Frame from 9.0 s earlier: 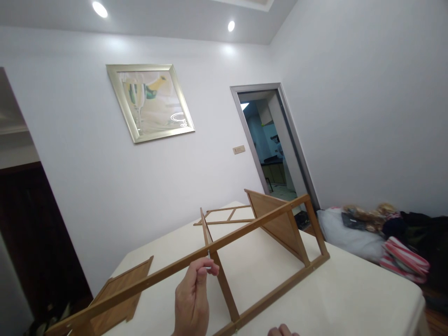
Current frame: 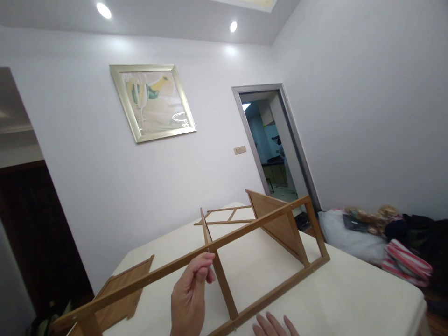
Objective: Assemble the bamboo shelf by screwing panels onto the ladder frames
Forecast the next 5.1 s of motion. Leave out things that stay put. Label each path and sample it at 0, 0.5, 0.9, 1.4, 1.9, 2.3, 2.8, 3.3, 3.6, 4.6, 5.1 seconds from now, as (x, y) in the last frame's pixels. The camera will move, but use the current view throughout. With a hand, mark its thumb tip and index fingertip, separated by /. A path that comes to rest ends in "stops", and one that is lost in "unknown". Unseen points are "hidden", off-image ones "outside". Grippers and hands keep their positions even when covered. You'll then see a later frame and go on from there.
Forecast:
small metal hex key: (209, 251) (209, 250) (208, 253) (225, 297) (229, 332) (230, 334) (228, 335) (248, 326) outside outside (245, 309)
bamboo ladder frame with two attached panels: (223, 282) (223, 282) (223, 282) (223, 282) (223, 282) (223, 282) (223, 282) (223, 282) (224, 277) (230, 273) (225, 279)
left hand: (203, 267)/(209, 261) (203, 263)/(209, 257) (203, 264)/(210, 259) (217, 313)/(227, 309) outside outside outside (216, 329)/(218, 317) (215, 328)/(218, 332) outside/(220, 320) outside/(223, 324)

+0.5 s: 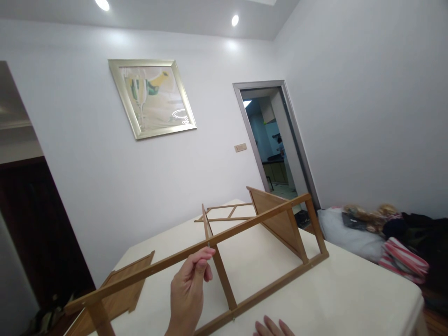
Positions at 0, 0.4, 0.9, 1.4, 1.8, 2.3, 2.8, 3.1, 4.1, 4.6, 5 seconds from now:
small metal hex key: (209, 245) (208, 249) (225, 291) (228, 325) (230, 327) (228, 329) (247, 319) outside (248, 334) (244, 304) (246, 301)
bamboo ladder frame with two attached panels: (223, 275) (223, 275) (223, 275) (223, 275) (223, 275) (223, 275) (223, 275) (224, 273) (230, 269) (225, 275) (223, 274)
left hand: (203, 258)/(209, 253) (204, 259)/(210, 255) (218, 307)/(227, 303) outside outside outside (216, 323)/(217, 310) (215, 321)/(218, 325) (212, 330)/(220, 313) (214, 335)/(222, 317) outside

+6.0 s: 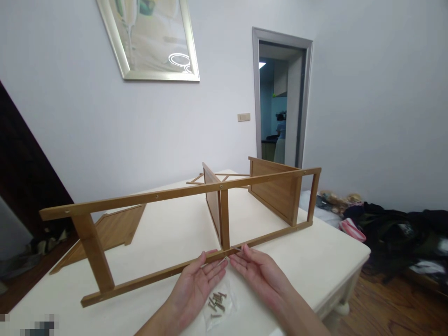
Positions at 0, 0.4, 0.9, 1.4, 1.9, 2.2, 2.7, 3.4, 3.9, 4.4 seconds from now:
small metal hex key: (237, 249) (240, 265) (235, 270) (235, 268) (235, 268) (235, 267) (235, 268) (233, 269) stops
left hand: (208, 252)/(216, 251) (212, 263)/(217, 254) (214, 269)/(219, 256) stops
right hand: (243, 246)/(241, 248) (243, 272)/(244, 276) (239, 276)/(242, 282) (240, 274)/(243, 283) (241, 273)/(245, 283) (242, 270)/(245, 279) (242, 274)/(244, 283) (240, 284)/(233, 285) (238, 277)/(236, 276) (240, 283)/(238, 280)

